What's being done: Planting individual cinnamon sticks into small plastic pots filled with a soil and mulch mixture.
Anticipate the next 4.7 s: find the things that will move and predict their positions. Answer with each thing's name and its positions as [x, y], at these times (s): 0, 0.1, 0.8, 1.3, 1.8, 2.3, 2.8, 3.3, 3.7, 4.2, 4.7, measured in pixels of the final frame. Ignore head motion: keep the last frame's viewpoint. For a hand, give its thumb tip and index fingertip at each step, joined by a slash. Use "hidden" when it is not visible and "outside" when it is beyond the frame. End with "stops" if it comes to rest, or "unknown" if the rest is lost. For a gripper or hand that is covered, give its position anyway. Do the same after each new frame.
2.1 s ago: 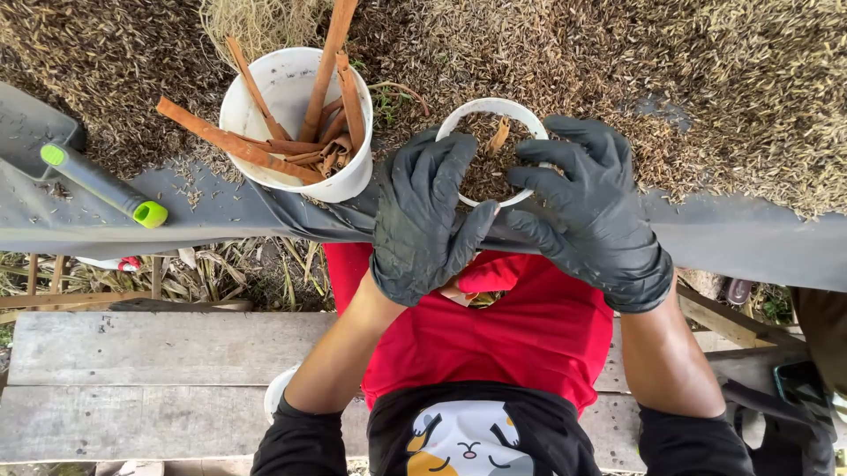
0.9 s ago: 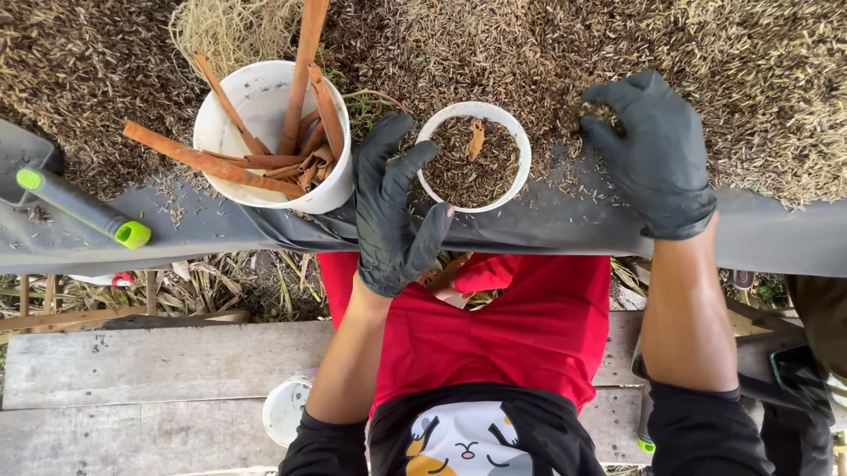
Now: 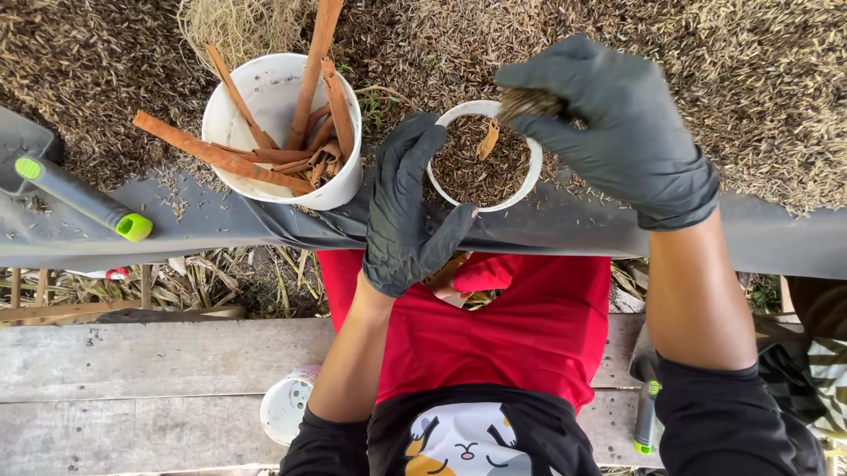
handful of soil and husk mulch: [529, 104] [500, 113] hidden hidden hidden hidden hidden hidden hidden hidden hidden
left hand: [469, 200]/[440, 131] [467, 200]/[438, 131] [474, 206]/[462, 128] [492, 195]/[477, 118] [489, 205]/[477, 168] [491, 232]/[481, 179] [492, 238]/[492, 194] [494, 237]/[489, 194] [496, 234]/[491, 188] [501, 210]/[462, 113] [507, 204]/[476, 113]
right hand: [515, 114]/[507, 75] [504, 129]/[485, 70] [542, 127]/[502, 115] [538, 138]/[506, 116] [526, 191]/[505, 170] [507, 226]/[491, 172] [513, 214]/[490, 173] [507, 210]/[495, 167] [475, 221]/[499, 167] [499, 202]/[490, 155] [503, 198]/[497, 150]

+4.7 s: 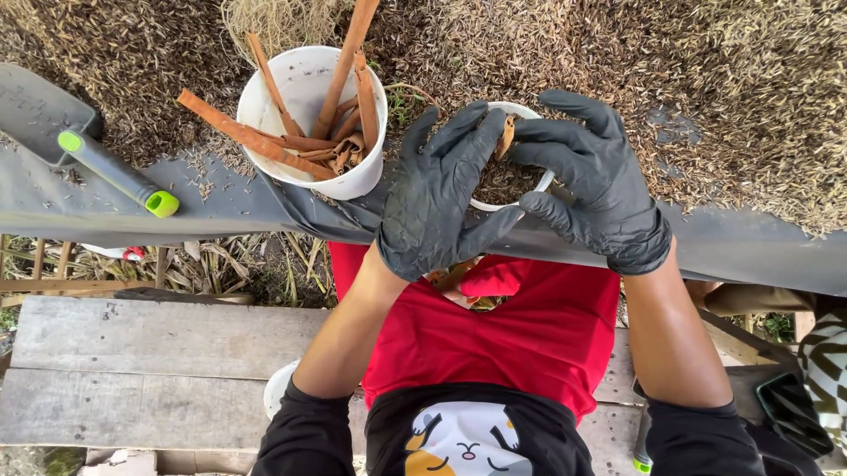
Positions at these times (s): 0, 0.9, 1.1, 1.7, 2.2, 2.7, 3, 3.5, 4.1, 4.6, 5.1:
left hand: [522, 205]/[499, 115] [521, 204]/[498, 110] [525, 206]/[501, 104] [506, 207]/[475, 128] [497, 214]/[485, 173] [506, 226]/[502, 186] [511, 222]/[503, 175] [507, 220]/[507, 170] [507, 216]/[501, 170] [507, 212]/[506, 170] [498, 223]/[498, 183]
right hand: [519, 200]/[516, 153] [541, 209]/[517, 112] [523, 204]/[521, 115] [526, 223]/[543, 136] [510, 208]/[516, 183] [502, 214]/[508, 184] [509, 214]/[510, 157] [504, 226]/[502, 170] [507, 225]/[508, 167] [504, 219]/[506, 164] [538, 214]/[538, 158]

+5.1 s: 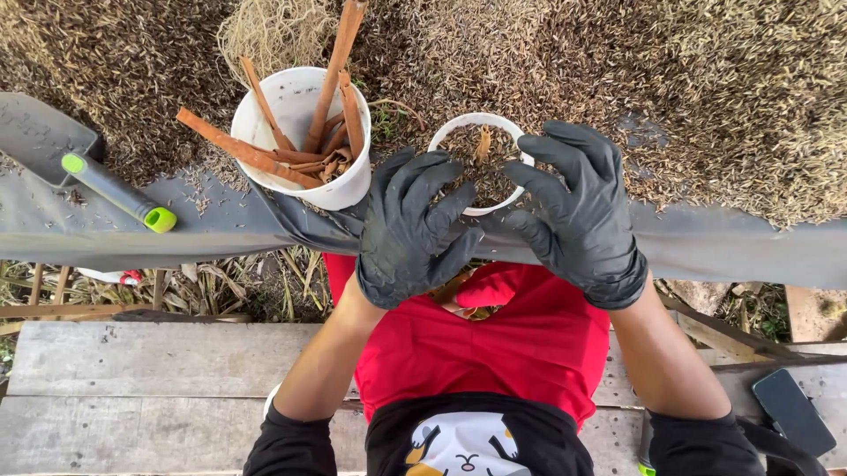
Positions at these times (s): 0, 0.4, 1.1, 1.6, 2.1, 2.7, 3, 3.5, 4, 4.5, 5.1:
left hand: [478, 226]/[475, 188] [481, 229]/[472, 184] [488, 215]/[462, 140] [490, 205]/[463, 121] [490, 205]/[465, 127] [485, 208]/[456, 139] [481, 206]/[458, 144] [475, 210]/[463, 176] [471, 218]/[459, 182] [470, 216]/[460, 177] [465, 214]/[457, 179]
right hand: [513, 216]/[510, 165] [488, 223]/[493, 184] [481, 222]/[494, 170] [479, 203]/[485, 158] [486, 200]/[487, 153] [500, 202]/[490, 156] [513, 210]/[513, 152] [577, 149]/[597, 96] [528, 153]/[531, 114] [539, 144]/[541, 120] [552, 144]/[546, 125]

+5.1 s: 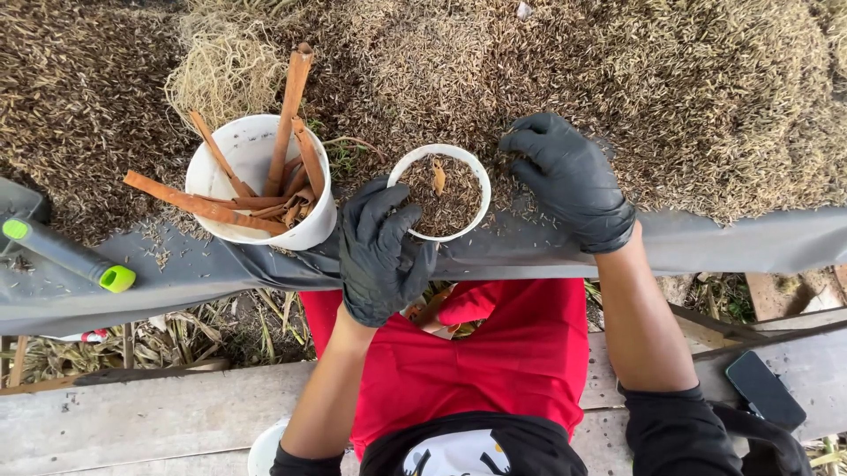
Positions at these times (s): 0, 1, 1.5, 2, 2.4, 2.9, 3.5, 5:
left hand: [434, 242]/[422, 208] [429, 243]/[409, 191] [445, 241]/[416, 174] [446, 242]/[420, 176] [447, 241]/[419, 173] [449, 242]/[419, 171] [446, 242]/[410, 167] [449, 236]/[435, 183]
right hand: [512, 163]/[504, 146] [514, 142]/[498, 125] [509, 150]/[494, 137] [512, 145]/[497, 133] [507, 138]/[495, 127] [484, 152]/[475, 137] [445, 157]/[429, 145] [480, 188]/[453, 186]

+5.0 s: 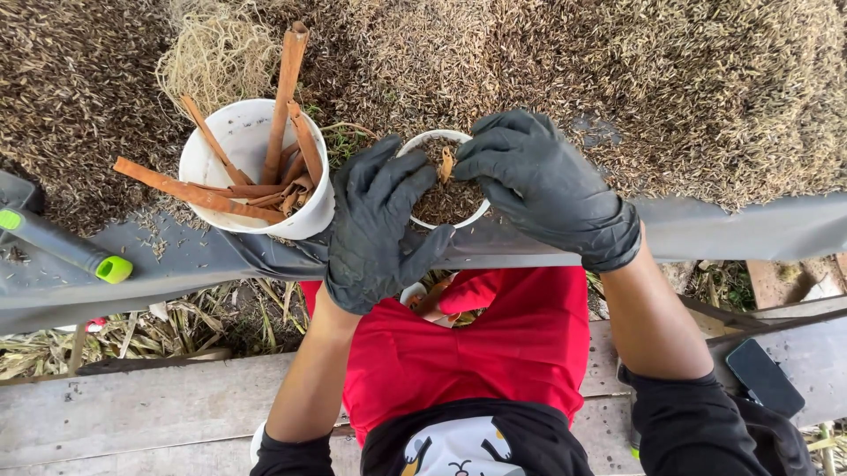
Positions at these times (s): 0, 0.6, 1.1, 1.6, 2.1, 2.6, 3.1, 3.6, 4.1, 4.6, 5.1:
left hand: [450, 225]/[435, 170] [442, 223]/[432, 178] [450, 232]/[429, 173] [448, 237]/[438, 205] [413, 219]/[415, 187] [407, 170]/[407, 141] [427, 161]/[417, 148] [413, 179]/[406, 169] [440, 287]/[435, 260] [459, 231]/[443, 194] [466, 230]/[462, 184]
right hand: [481, 176]/[454, 174] [476, 182]/[455, 181] [476, 196]/[458, 188] [464, 228]/[453, 213] [468, 213]/[460, 198] [466, 206]/[451, 184] [470, 205]/[454, 180] [475, 204]/[455, 178] [474, 206]/[456, 182] [478, 230]/[459, 178] [462, 219]/[450, 180]

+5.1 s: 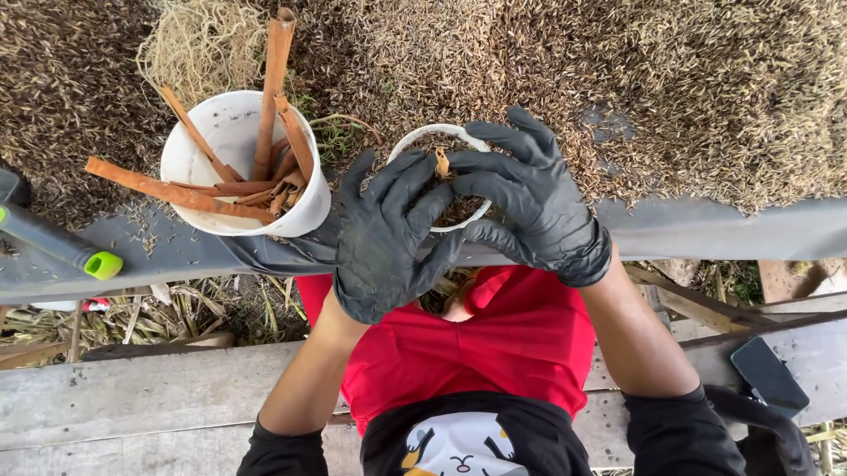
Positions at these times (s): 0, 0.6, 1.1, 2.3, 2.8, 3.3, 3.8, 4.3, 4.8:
handful of soil and husk mulch: hidden hidden hidden hidden hidden hidden hidden [600, 49] [446, 137]
left hand: [465, 233]/[462, 185] [464, 234]/[450, 184] [438, 232]/[432, 204] [441, 233]/[437, 213] [446, 233]/[442, 203] [448, 233]/[443, 198] [433, 234]/[422, 189] [444, 226]/[400, 159] [453, 221]/[385, 144]
right hand: [461, 223]/[450, 179] [479, 162]/[462, 161] [476, 231]/[456, 180] [459, 229]/[461, 210] [474, 223]/[450, 190] [498, 196]/[492, 152] [583, 83]/[584, 37] [596, 53]/[570, 31] [456, 143]/[426, 107]

